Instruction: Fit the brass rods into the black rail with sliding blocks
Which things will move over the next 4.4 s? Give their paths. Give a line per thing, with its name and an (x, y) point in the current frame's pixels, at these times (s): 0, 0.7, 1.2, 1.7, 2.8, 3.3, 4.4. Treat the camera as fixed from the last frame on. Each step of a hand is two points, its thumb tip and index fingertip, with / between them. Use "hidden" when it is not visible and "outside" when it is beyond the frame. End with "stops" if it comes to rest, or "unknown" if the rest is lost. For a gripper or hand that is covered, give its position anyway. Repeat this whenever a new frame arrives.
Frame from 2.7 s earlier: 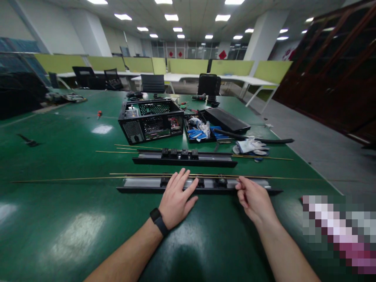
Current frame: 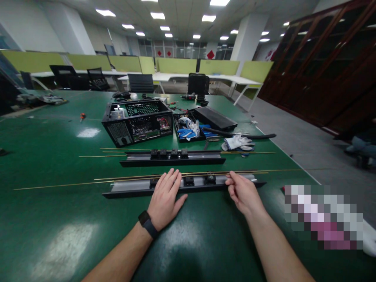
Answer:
long thin brass rod: (183, 175) (188, 175) (192, 176) (188, 175) (213, 174) (222, 174) (237, 173)
left hand: (184, 194)/(184, 174) (190, 195)/(190, 174) (193, 196)/(191, 174) (189, 194)/(189, 174) (182, 193)/(182, 174) stops

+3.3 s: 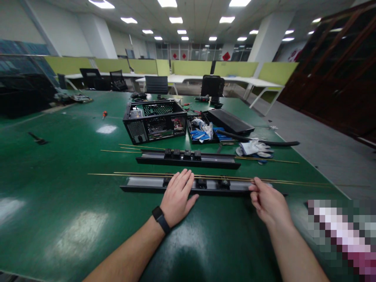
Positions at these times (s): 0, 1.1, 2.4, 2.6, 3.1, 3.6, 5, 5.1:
long thin brass rod: (238, 179) (256, 181) (273, 182) (275, 182) (281, 183) (291, 184) (298, 186) (298, 185)
right hand: (252, 175)/(252, 181) (249, 176)/(249, 183) (254, 176)/(254, 182) (249, 177)/(249, 183) (252, 176)/(253, 183) (252, 176)/(254, 182) (257, 179)/(258, 184) (257, 179)/(259, 185)

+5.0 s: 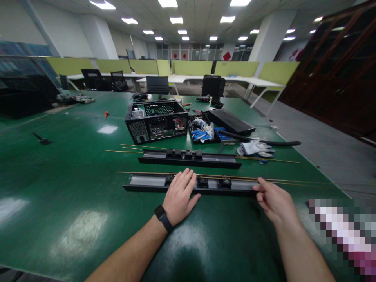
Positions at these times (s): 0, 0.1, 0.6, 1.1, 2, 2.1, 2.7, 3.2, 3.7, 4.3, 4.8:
long thin brass rod: (300, 185) (299, 185) (299, 185) (296, 184) (279, 182) (277, 183) (259, 181) (243, 180) (231, 178) (217, 177) (206, 177)
right hand: (258, 178)/(260, 183) (258, 178)/(260, 184) (256, 178)/(259, 185) (256, 177)/(259, 185) (249, 176)/(248, 182) (253, 176)/(254, 181) (242, 177)/(243, 182) (242, 177)/(242, 182) (247, 176)/(247, 181) (245, 176)/(244, 181) (241, 177)/(240, 182)

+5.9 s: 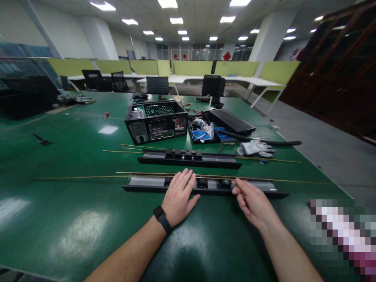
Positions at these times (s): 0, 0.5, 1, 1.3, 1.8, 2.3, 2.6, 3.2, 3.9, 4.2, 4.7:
long thin brass rod: (197, 177) (196, 177) (196, 177) (197, 177) (198, 177) (200, 177) (201, 177) (210, 178) (217, 178) (227, 178) (235, 179)
right hand: (238, 178)/(237, 182) (240, 177)/(240, 182) (235, 178)/(235, 182) (245, 178)/(247, 182) (251, 176)/(250, 181) (254, 177)/(254, 182) (250, 176)/(249, 181) (256, 177)/(255, 182) (246, 177)/(245, 182) (256, 176)/(256, 182) (255, 176)/(254, 181)

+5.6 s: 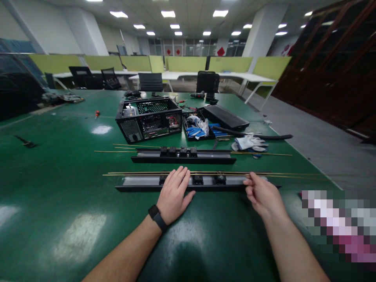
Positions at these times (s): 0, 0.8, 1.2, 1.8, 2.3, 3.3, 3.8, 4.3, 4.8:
long thin brass rod: (247, 175) (259, 175) (263, 175) (268, 176) (272, 176) (279, 176) (284, 177) (287, 177) (289, 178)

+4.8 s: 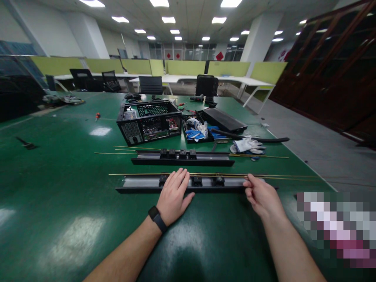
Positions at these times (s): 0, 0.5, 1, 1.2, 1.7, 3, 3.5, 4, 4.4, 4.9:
long thin brass rod: (285, 179) (278, 178) (272, 177) (268, 179) (261, 178) (238, 176) (230, 177) (221, 176) (214, 176) (206, 176)
right hand: (246, 173)/(247, 177) (240, 172)/(243, 179) (237, 173)/(239, 178) (232, 174)/(232, 179) (233, 174)/(234, 178) (233, 174)/(234, 179) (237, 173)/(238, 178) (240, 174)/(240, 178) (238, 174)/(238, 178) (237, 175)/(235, 178)

